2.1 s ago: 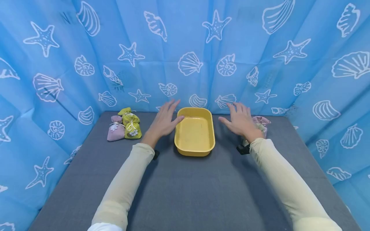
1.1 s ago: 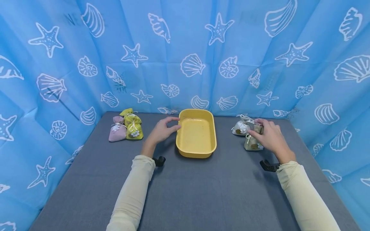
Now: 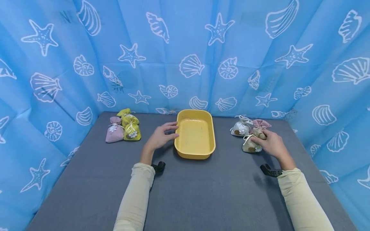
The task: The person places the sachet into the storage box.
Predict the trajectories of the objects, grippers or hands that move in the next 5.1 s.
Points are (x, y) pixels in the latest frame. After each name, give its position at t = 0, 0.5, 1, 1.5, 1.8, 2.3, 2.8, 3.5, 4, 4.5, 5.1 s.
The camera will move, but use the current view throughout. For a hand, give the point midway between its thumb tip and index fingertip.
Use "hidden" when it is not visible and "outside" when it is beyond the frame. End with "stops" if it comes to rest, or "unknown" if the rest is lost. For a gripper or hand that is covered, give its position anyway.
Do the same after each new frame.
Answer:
olive-khaki sachet: (252, 144) (245, 139) (229, 124) (212, 114) (204, 111) (200, 115) stops
right hand: (259, 139) (253, 134) (237, 117) (219, 107) (209, 105) (203, 110) (206, 116) (226, 108) (248, 115) (245, 121) (244, 121)

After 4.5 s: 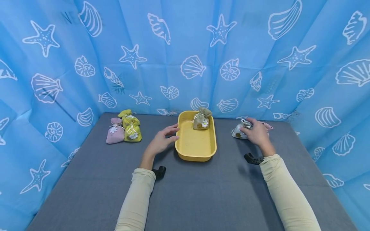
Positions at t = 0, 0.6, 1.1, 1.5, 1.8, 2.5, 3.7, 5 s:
light grey sachet: (240, 131) (237, 130) (230, 120) (217, 115) (206, 117) (199, 124) stops
pink sachet with brown patch: (268, 128) (268, 128) (268, 128) (268, 128) (268, 128) (268, 128) (268, 128) (259, 135)
right hand: (247, 123) (246, 122) (239, 112) (226, 106) (216, 108) (206, 117) (222, 117) (266, 126)

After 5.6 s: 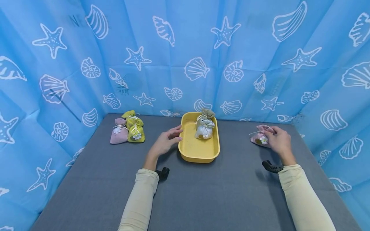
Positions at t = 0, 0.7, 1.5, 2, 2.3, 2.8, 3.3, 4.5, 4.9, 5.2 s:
pink sachet with brown patch: (261, 137) (246, 123) (211, 125) (204, 133) (205, 139) stops
left hand: (185, 134) (186, 134) (185, 134) (185, 134) (185, 134) (185, 134) (185, 134) (141, 115) (137, 120) (139, 124)
right hand: (269, 130) (256, 116) (221, 116) (211, 127) (211, 133) (210, 136) (218, 134) (219, 145) stops

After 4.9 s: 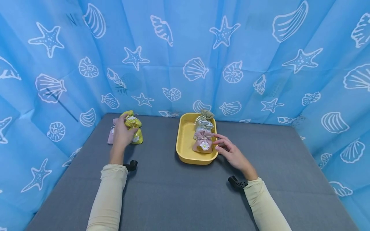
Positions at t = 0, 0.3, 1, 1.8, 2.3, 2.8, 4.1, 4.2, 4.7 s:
yellow sachet: (136, 132) (136, 133) (141, 126) (171, 106) (188, 108) (194, 116) (190, 121) stops
left hand: (135, 121) (137, 124) (142, 116) (175, 96) (192, 100) (198, 109) (192, 106) (188, 106) (160, 108)

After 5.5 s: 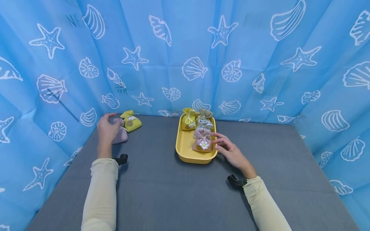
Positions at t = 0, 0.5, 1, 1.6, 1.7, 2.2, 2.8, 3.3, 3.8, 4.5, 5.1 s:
pink sachet with white flower: (120, 134) (121, 135) (120, 136) (123, 133) (123, 130) (129, 119) (149, 110) (175, 112) (189, 119) (191, 128) (189, 133)
left hand: (121, 117) (120, 120) (122, 126) (122, 124) (123, 122) (127, 109) (149, 100) (176, 100) (193, 110) (200, 119) (197, 126)

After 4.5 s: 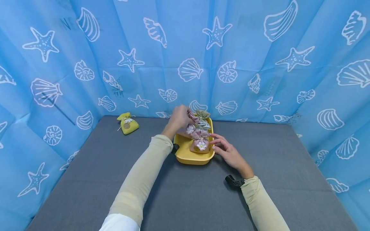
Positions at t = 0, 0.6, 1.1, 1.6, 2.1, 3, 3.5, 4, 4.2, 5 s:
yellow sachet with brown patch: (128, 124) (128, 124) (128, 124) (128, 124) (129, 123) (131, 125) (133, 125) (139, 113) (142, 110) (174, 121)
left hand: (197, 120) (194, 127) (182, 112) (145, 107) (125, 115) (132, 120) (134, 120) (140, 107) (146, 104) (177, 118)

